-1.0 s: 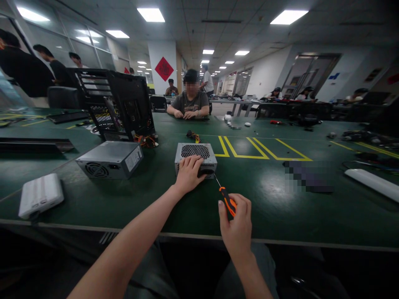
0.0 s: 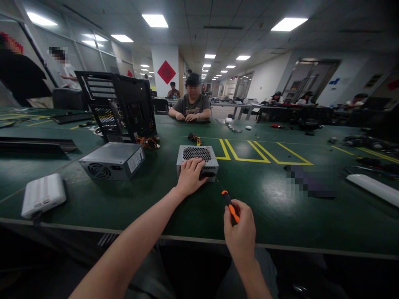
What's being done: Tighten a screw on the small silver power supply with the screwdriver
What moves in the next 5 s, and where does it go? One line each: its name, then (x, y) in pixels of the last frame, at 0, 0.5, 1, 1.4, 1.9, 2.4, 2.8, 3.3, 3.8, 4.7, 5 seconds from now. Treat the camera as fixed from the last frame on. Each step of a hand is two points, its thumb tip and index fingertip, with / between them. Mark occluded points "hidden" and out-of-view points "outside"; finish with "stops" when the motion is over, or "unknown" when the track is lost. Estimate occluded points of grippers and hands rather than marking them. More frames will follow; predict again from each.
right hand: (228, 208)/(230, 201) (229, 208)/(230, 200) (230, 207)/(231, 201) (223, 206)/(225, 201) (223, 207)/(225, 201) (226, 206)/(227, 197) (234, 202)/(230, 196) (231, 200)/(234, 190) (227, 202)/(227, 193) (223, 209)/(225, 198) (232, 207)/(232, 199)

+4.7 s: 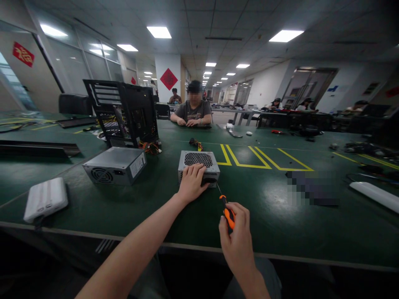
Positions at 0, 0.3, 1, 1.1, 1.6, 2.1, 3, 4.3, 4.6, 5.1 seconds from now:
right hand: (225, 216)/(227, 205) (233, 214)/(233, 206) (230, 215)/(231, 207) (228, 216)/(231, 206) (226, 216)/(229, 207) (229, 215)/(229, 208) (229, 214)/(229, 207) (221, 216)/(225, 210) (225, 213)/(227, 209) (226, 213)/(228, 208)

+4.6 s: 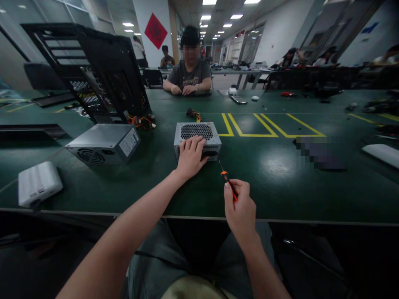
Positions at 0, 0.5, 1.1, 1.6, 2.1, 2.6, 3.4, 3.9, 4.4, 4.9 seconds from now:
orange and black screwdriver: (226, 179) (228, 181) (231, 180) (228, 181) (228, 180) (230, 180) stops
right hand: (227, 187)/(230, 182) (228, 187)/(231, 181) (230, 187)/(229, 179) (230, 187)/(230, 179) (231, 186)/(232, 178) (229, 187)/(233, 182) (235, 187)/(236, 180) (235, 190)/(235, 185) (237, 190)/(243, 178) (233, 191)/(237, 179)

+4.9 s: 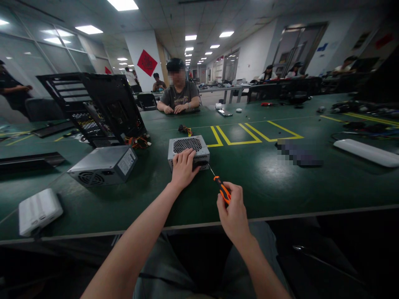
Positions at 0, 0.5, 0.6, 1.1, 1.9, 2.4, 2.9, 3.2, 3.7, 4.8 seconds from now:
right hand: (222, 194)/(224, 183) (218, 194)/(219, 182) (218, 194)/(217, 180) (219, 192)/(219, 180) (224, 188)/(223, 181) (223, 187)/(222, 178) (221, 189)/(220, 179) (220, 191)/(221, 182) (221, 190)/(222, 182) (227, 188)/(225, 183)

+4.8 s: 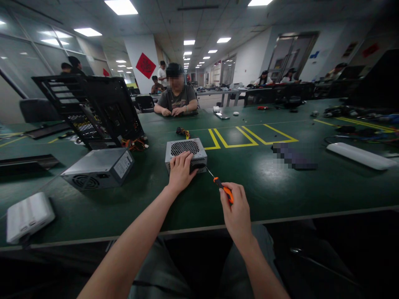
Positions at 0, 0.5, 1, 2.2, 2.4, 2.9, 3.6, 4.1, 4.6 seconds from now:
right hand: (223, 191)/(222, 186) (221, 191)/(220, 185) (220, 189)/(219, 182) (219, 196)/(213, 192) (217, 196)/(212, 192) (216, 196)/(212, 191) (216, 205)/(211, 195) (215, 204)/(212, 196) (215, 201)/(215, 195)

